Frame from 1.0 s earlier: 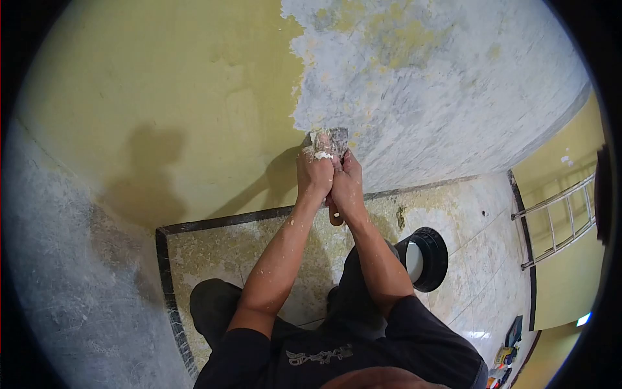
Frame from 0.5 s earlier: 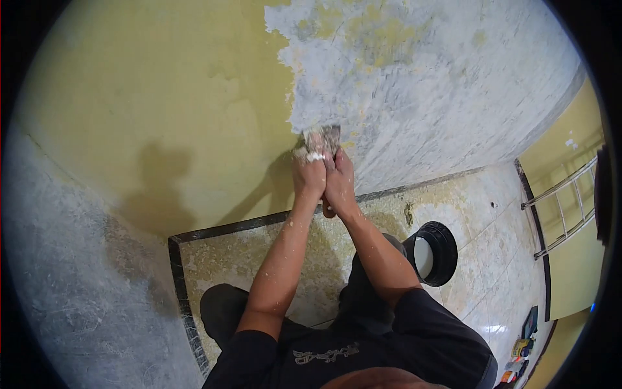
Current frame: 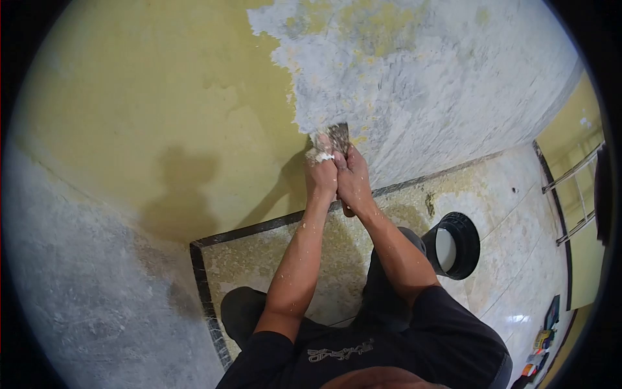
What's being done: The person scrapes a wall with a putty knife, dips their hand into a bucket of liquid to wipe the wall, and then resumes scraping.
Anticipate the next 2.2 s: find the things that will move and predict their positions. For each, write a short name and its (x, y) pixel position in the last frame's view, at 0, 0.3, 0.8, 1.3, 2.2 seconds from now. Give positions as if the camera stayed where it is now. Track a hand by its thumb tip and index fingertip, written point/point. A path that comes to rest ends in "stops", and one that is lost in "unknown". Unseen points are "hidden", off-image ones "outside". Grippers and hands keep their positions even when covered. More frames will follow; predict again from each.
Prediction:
putty knife with wooden handle: (337, 155) (336, 170) (348, 165) (473, 175) (470, 240)
left hand: (324, 134)/(335, 150) (328, 153)/(330, 162) (335, 147)/(334, 155) (387, 147)/(374, 119) (355, 234)/(355, 227)
right hand: (337, 154)/(334, 148) (336, 169)/(333, 164) (349, 164)/(346, 160) (475, 183)/(476, 179) (468, 246)/(469, 242)

